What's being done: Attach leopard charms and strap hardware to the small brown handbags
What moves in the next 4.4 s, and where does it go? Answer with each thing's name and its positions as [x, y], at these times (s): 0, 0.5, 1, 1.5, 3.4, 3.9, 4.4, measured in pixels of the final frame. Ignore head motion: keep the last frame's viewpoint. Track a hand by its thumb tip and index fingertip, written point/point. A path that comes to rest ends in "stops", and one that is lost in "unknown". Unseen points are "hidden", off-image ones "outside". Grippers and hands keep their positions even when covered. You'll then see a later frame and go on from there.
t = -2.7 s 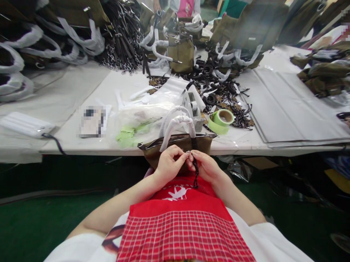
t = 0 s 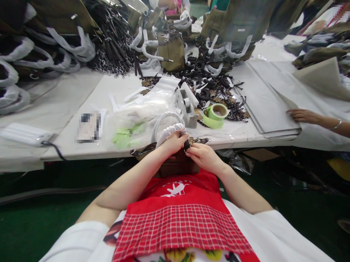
small brown handbag with white-wrapped handles: [173, 160] [174, 159] [177, 155] [184, 155] [181, 159] [194, 105] [218, 14]
leopard charm with black cord: [189, 143] [192, 145] [204, 133] hidden hidden hidden hidden
right hand: [187, 155]/[186, 158] [189, 141]/[184, 139] [210, 153]/[206, 155] [208, 142]/[204, 138] [200, 152]/[200, 141] unknown

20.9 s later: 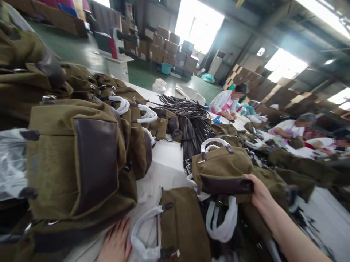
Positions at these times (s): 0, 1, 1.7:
small brown handbag with dark leather base: [223, 172] hidden [249, 191]

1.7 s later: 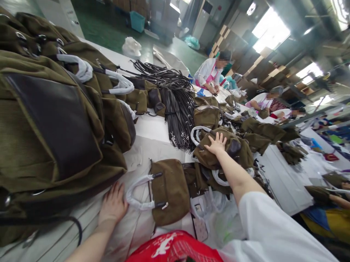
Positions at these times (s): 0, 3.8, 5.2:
small brown handbag with dark leather base: [223, 151] [275, 204] [275, 204]
small brown handbag with white-wrapped handles: [170, 191] outside outside
left hand: [125, 199]/[123, 184] outside outside
right hand: [206, 145]/[211, 137] [256, 240]/[251, 236] outside

